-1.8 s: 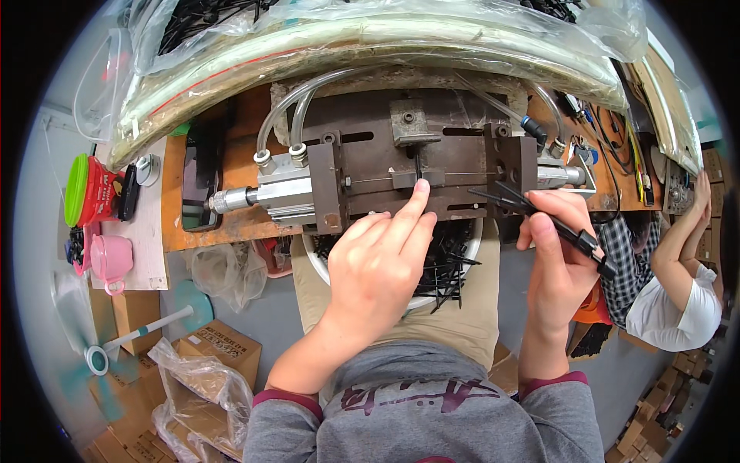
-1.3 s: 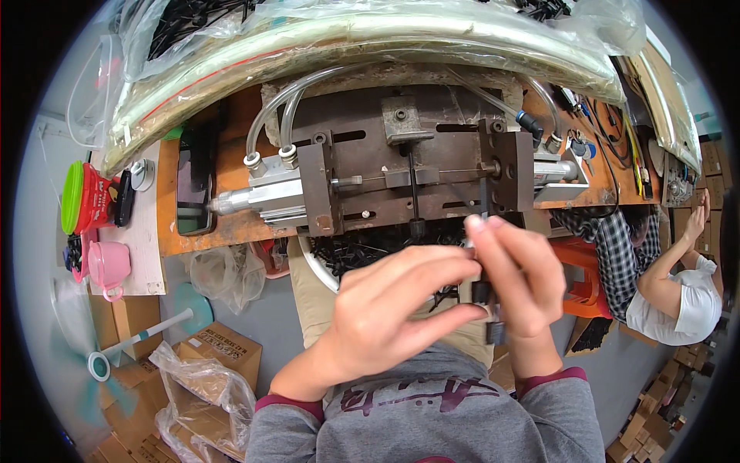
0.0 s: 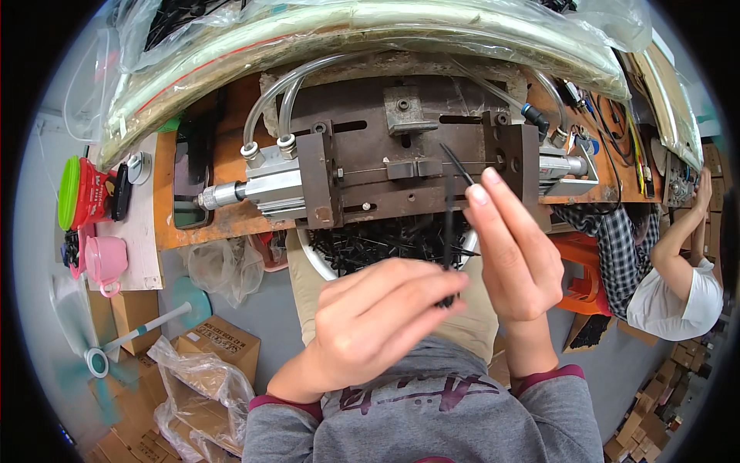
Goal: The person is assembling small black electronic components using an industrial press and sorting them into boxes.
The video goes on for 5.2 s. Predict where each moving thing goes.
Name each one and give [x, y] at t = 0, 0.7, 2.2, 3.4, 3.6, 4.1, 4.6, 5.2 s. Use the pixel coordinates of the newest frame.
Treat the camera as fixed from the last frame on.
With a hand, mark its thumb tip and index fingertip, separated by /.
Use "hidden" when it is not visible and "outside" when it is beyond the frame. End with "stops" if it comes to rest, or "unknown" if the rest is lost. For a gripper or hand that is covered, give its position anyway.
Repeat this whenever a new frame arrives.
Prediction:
black stemmed part: [447, 241] [413, 157] hidden hidden hidden hidden hidden hidden
black stemmed part: [462, 171] [509, 200] [398, 157] hidden hidden hidden hidden hidden
black stemmed part: hidden hidden hidden hidden [461, 56] [391, 180] [408, 164] [410, 155]
left hand: [453, 303]/[457, 272] [416, 234]/[418, 210] [403, 231]/[406, 212] [430, 287]/[433, 244] [415, 244]/[375, 184] [397, 248]/[402, 224] [416, 241]/[414, 224] [420, 233]/[416, 216]
right hand: [478, 218]/[480, 184] [508, 231]/[521, 179] outside outside [424, 95]/[446, 135] outside outside outside

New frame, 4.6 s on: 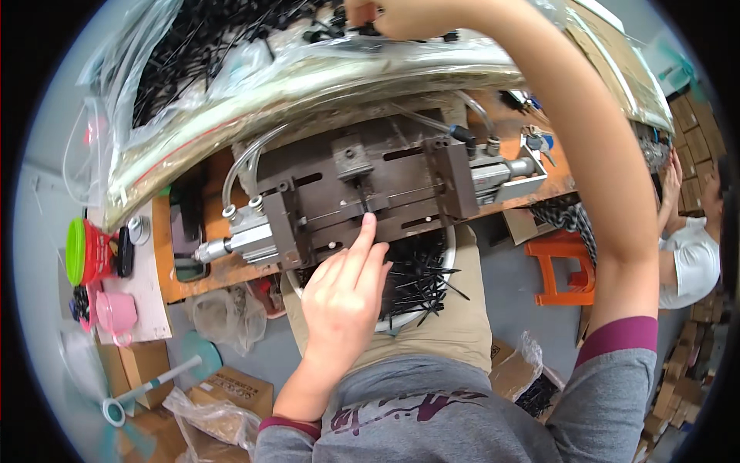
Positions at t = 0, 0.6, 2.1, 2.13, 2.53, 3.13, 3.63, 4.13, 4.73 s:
second bunch of black stemmed parts: hidden [350, 26] [434, 191] [449, 181] [486, 187] [479, 213] [496, 195] [491, 235] hidden
black stemmed part: hidden hidden [381, 253] [388, 256] [370, 203] [367, 195] hidden hidden hidden
black stemmed part: hidden hidden hidden hidden hidden hidden [372, 234] [366, 196] hidden
left hand: [383, 267]/[377, 252] [386, 260]/[378, 245] [375, 291]/[369, 245] [376, 296]/[368, 252] [387, 270]/[381, 253] [390, 265]/[385, 237] [400, 297]/[388, 272] [385, 262]/[379, 242] [390, 279]/[382, 259]
right hand: [403, 25]/[380, 31] [389, 24]/[355, 11] [445, 158]/[433, 148] [459, 152]/[446, 143] [501, 167]/[495, 156] [484, 203]/[486, 188] [484, 198]/[491, 181] [469, 233]/[470, 216] [413, 271]/[420, 226]

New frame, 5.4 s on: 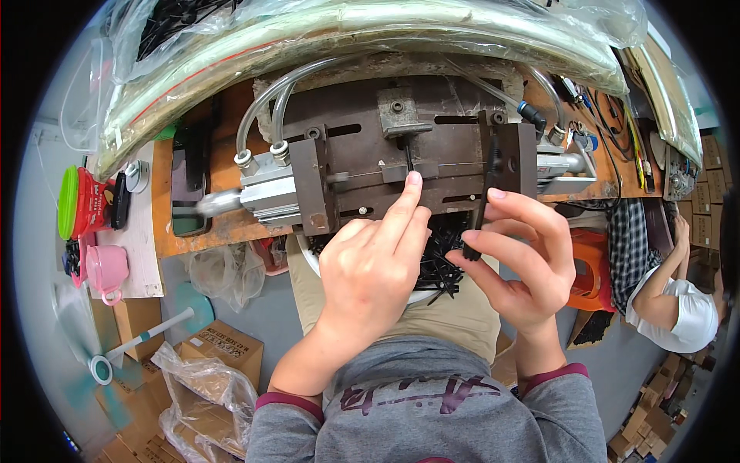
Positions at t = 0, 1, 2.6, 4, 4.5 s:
black stemmed part: [482, 203] [410, 159] hidden hidden hidden
left hand: [419, 236]/[417, 215] [437, 317]/[429, 284] [436, 305]/[462, 291] [424, 271]/[432, 260] [424, 271]/[427, 252]
right hand: [458, 256]/[475, 233] [418, 239]/[422, 221] [585, 165]/[597, 128] [423, 315]/[408, 299] [419, 310]/[408, 294]

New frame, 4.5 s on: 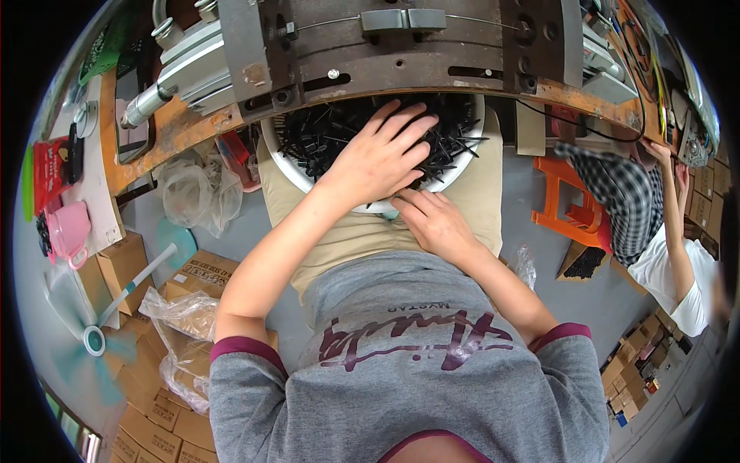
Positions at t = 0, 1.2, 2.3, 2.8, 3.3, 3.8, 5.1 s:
large plastic-lined cardboard box: [187, 330] [187, 330] [187, 330] [187, 330] [205, 337] [204, 326] [241, 323]
left hand: [418, 173]/[422, 150] [365, 215]/[394, 180] [275, 261]/[252, 245] [235, 317]/[233, 328] [224, 319]/[211, 334] [238, 333]/[240, 333] [297, 317]/[295, 317]
right hand: [411, 221]/[397, 201] [409, 217]/[408, 208] [542, 52]/[511, 38] [561, 55]/[536, 37] [571, 48]/[548, 32] [571, 52]/[553, 37] [556, 46]/[551, 35]

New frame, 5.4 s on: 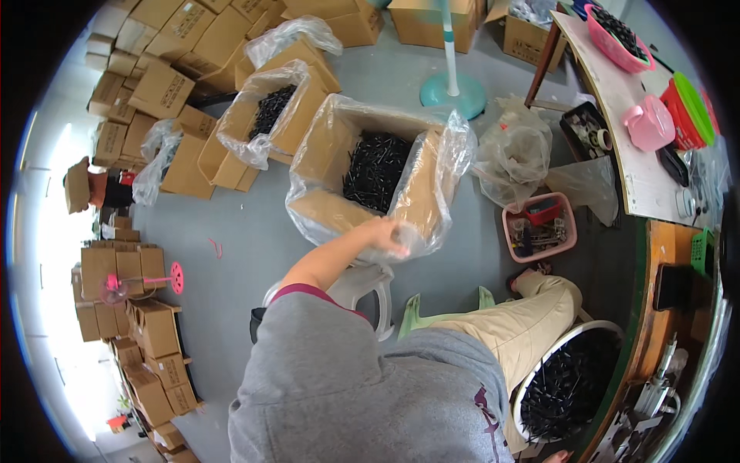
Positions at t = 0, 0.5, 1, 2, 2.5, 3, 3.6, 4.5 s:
left hand: [401, 251]/[396, 226] [465, 265]/[458, 217] [464, 269]/[459, 220] [460, 260]/[456, 217] [456, 267]/[449, 224] [456, 270]/[449, 227] [461, 260]/[446, 223] [463, 260]/[448, 223]
right hand: outside outside outside [570, 461]/[574, 457] [570, 458]/[575, 451] [573, 457]/[574, 454] [571, 460]/[571, 457] outside/[573, 460]

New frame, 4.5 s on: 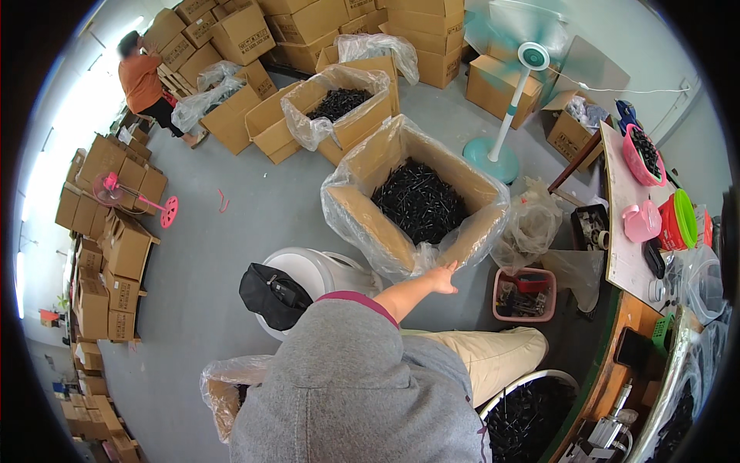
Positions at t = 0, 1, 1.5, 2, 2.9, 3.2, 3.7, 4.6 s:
white basin of black parts: [528, 417] [528, 417] [508, 418] [505, 417] [523, 397] [545, 364] [557, 303] [419, 219]
left hand: [456, 293]/[453, 259] [483, 296]/[497, 265] [544, 364]/[541, 357] [547, 359]/[539, 368] [573, 341]/[573, 346] [593, 306]/[593, 312] [565, 236]/[566, 245] [356, 178]/[373, 183]
right hand: outside outside outside outside outside/[517, 459] [552, 434]/[551, 427] [569, 377]/[566, 369] [483, 260]/[477, 256]

